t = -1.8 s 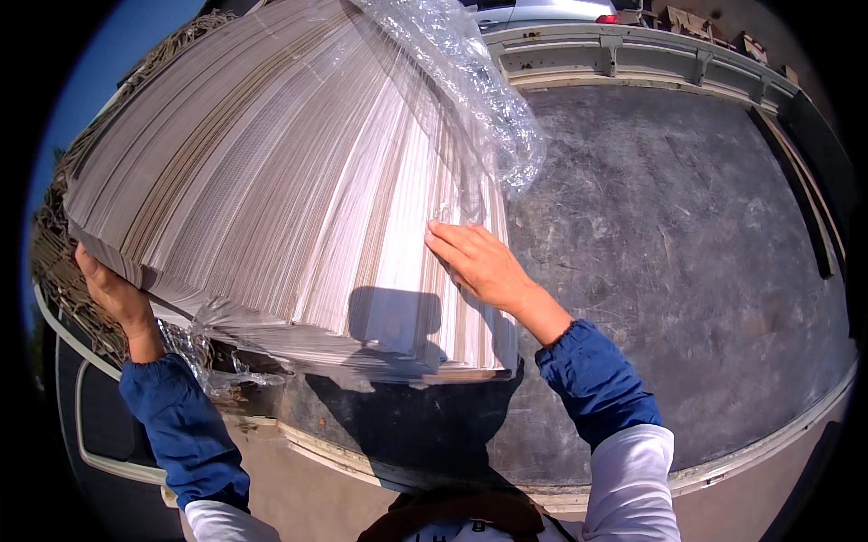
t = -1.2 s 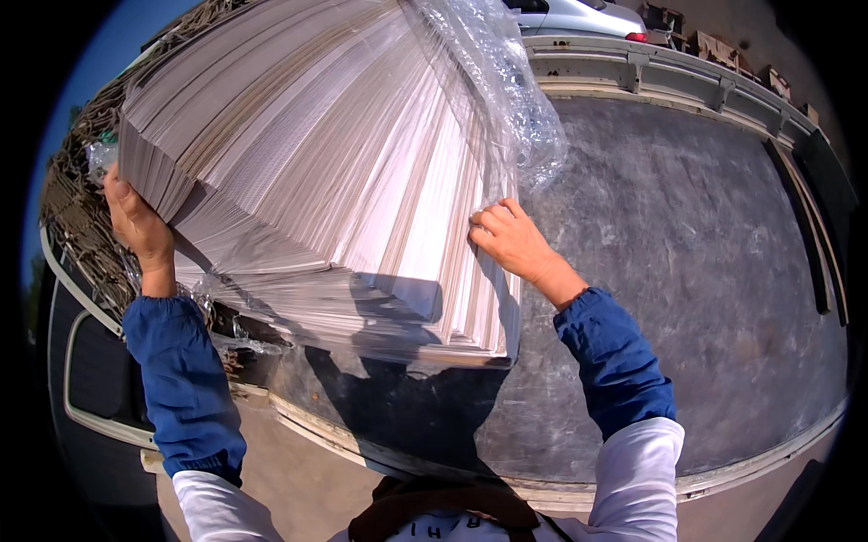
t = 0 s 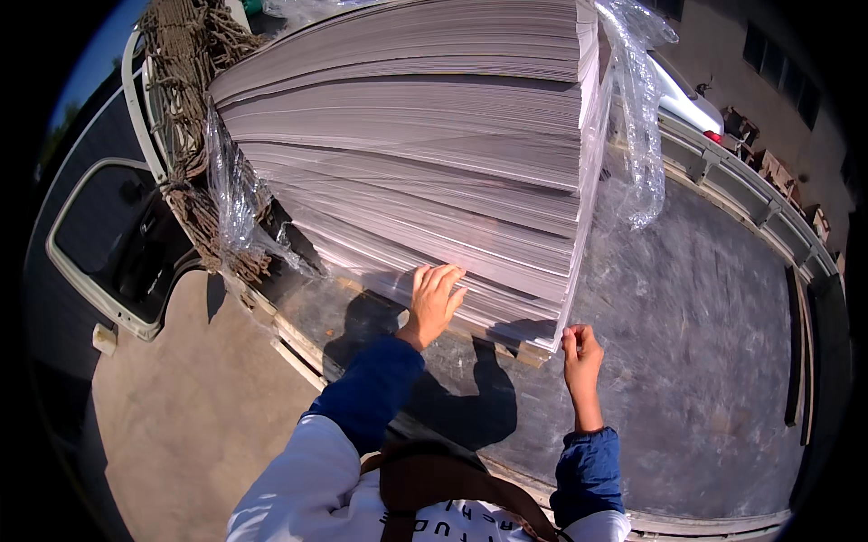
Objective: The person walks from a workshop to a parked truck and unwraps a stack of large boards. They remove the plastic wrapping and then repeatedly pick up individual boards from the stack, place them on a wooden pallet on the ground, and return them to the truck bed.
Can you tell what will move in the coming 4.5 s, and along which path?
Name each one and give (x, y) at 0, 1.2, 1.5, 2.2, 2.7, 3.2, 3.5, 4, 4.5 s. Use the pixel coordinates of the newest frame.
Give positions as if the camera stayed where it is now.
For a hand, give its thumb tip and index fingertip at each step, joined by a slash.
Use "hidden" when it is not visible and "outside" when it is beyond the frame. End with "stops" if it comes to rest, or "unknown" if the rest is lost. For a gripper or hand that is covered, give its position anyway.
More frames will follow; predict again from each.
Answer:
clear plastic wrap: (617, 135) (375, 195) (399, 229) (405, 355) (421, 311) (445, 320) (443, 334) (438, 304) (402, 298)
left hand: (464, 293)/(461, 272) (362, 211)/(356, 206) (382, 240)/(374, 229) (386, 351)/(385, 329) (413, 311)/(413, 304) (418, 318)/(420, 307) (419, 333)/(417, 329) (229, 339)/(233, 323) (367, 308)/(373, 287)
right hand: (567, 330)/(569, 335) (415, 214)/(401, 180) (435, 239)/(455, 229) (400, 387)/(411, 390) (431, 349)/(441, 319) (476, 330)/(483, 326) (473, 351)/(482, 348) (368, 340)/(372, 328) (418, 313)/(424, 309)

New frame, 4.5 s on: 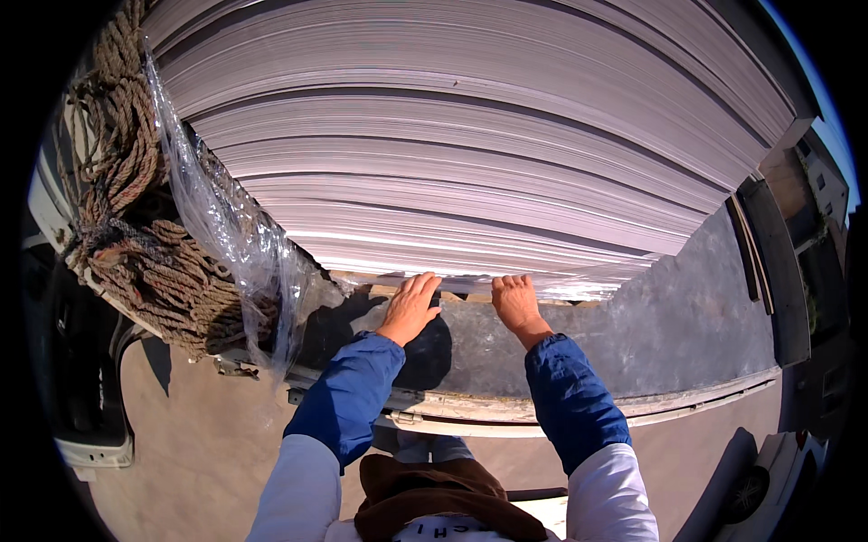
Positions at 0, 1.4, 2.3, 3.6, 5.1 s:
clear plastic wrap: (475, 285) (524, 383) (441, 328) (654, 289) (666, 60)
left hand: (437, 311)/(436, 284) (460, 392)/(452, 388) (338, 298)/(339, 301) (536, 357)/(534, 351) (794, 77)/(724, 33)
right hand: (494, 294)/(497, 288) (465, 398)/(482, 397) (454, 338)/(465, 332) (633, 407)/(633, 410) (699, 96)/(699, 96)

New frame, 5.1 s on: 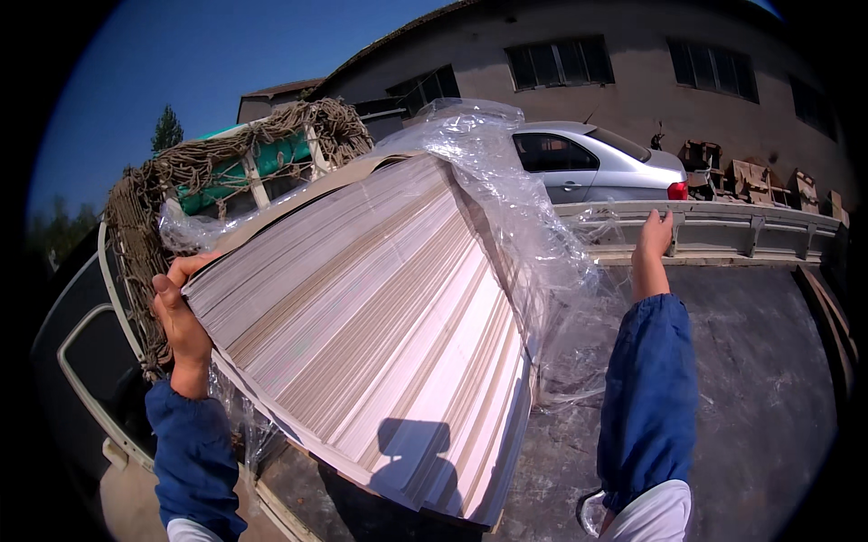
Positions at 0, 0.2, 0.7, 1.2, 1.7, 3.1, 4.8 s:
clear plastic wrap: (522, 210) (128, 395) stops
bundle of large paperboard sheets with brown top: (325, 183) (325, 183) (325, 183) (237, 242) (242, 236) (249, 223) (243, 240)
left hand: (151, 287)/(208, 272) (167, 272)/(220, 264) (220, 321)/(213, 260) (226, 311)/(226, 269) (208, 289)/(228, 265) (205, 283)/(213, 248) (207, 315)/(206, 267)
right hand: (635, 214)/(647, 210) (585, 235)/(582, 233) (245, 322)/(267, 245) (230, 302)/(266, 255) (218, 281)/(271, 250) (250, 162)/(278, 171) (233, 306)/(274, 252)

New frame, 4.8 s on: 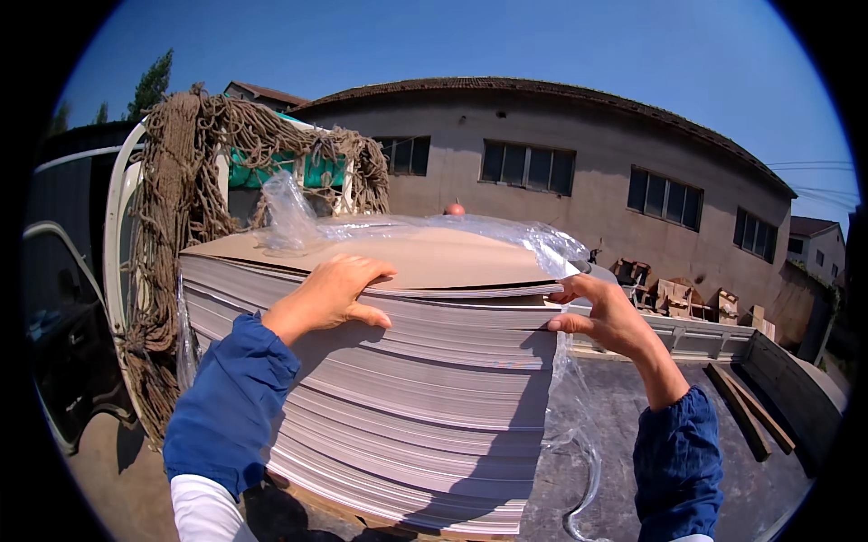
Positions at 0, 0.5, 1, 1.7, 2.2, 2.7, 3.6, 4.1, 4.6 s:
bundle of large paperboard sheets with brown top: (400, 260) (391, 252) (389, 248) (355, 253) (378, 250) (384, 269) (377, 254) (374, 245) (343, 251)
left hand: (389, 325)/(389, 275) (389, 305)/(388, 265) (402, 298)/(415, 250) (412, 291)/(417, 255) (358, 288)/(362, 262) (355, 337)/(360, 311) outside outside outside
right hand: (549, 327)/(557, 299) (546, 257)/(560, 250) (541, 229)/(555, 228) (479, 284)/(474, 244) (494, 294)/(492, 268) (572, 365)/(562, 323) unknown

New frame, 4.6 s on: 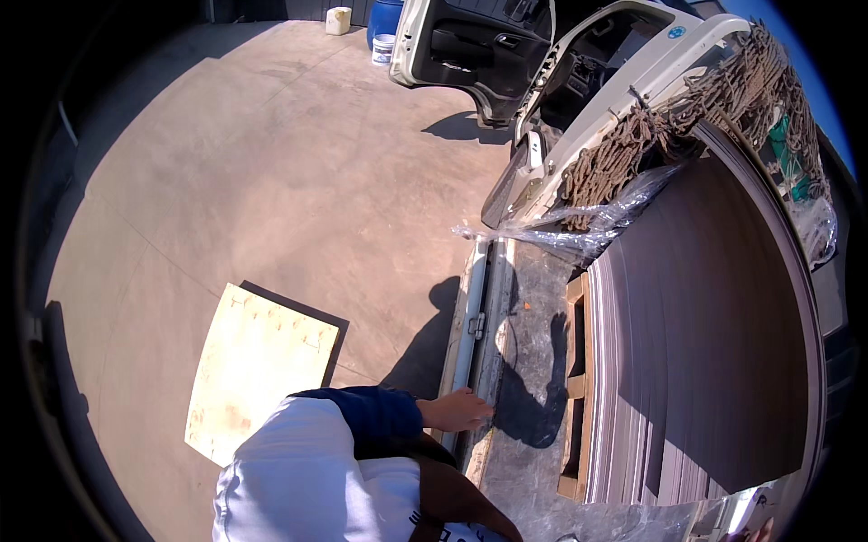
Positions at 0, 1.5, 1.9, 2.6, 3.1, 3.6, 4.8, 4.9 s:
left hand: (478, 427)/(484, 419) (303, 523)/(300, 523) (293, 518)/(288, 516) (308, 512)/(307, 510) (302, 366)/(301, 365) (594, 250)/(594, 223) (748, 117)/(725, 120) (752, 140)/(725, 130)
right hand: (701, 539)/(729, 535) (443, 459)/(452, 438) (441, 459)/(450, 441) (463, 450)/(473, 433) (528, 472)/(540, 464) unknown

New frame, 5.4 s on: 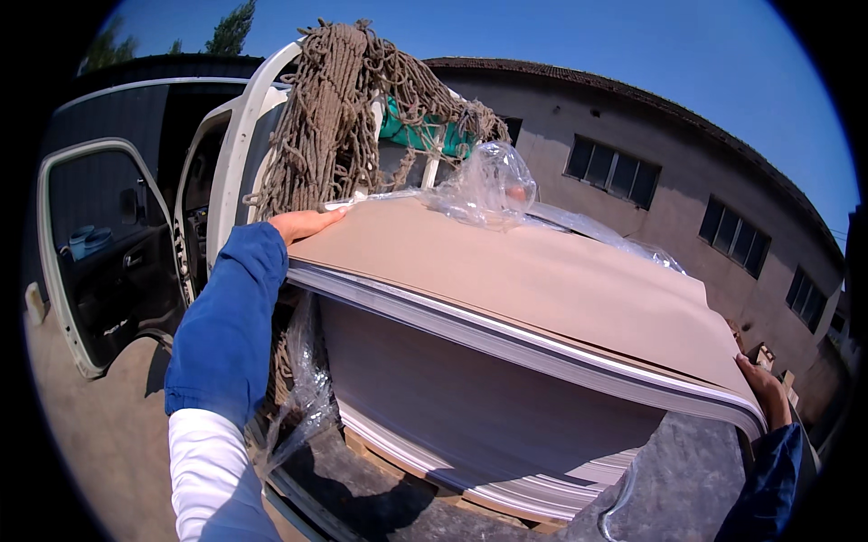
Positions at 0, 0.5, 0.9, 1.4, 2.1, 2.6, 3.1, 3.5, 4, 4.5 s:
bundle of large paperboard sheets with brown top: (522, 291) (522, 283) (524, 284) (515, 326) (507, 351) (477, 488) outside hidden hidden hidden
left hand: (347, 210)/(343, 236) (345, 213)/(327, 232) (343, 216)/(347, 241) (303, 257)/(315, 278) (246, 322)/(263, 340) outside unknown
right hand: (746, 351)/(741, 368) (745, 354)/(728, 374) (743, 365)/(721, 379) (749, 376)/(731, 381) (749, 371)/(732, 376) (760, 387)/(739, 389) outside outside unknown

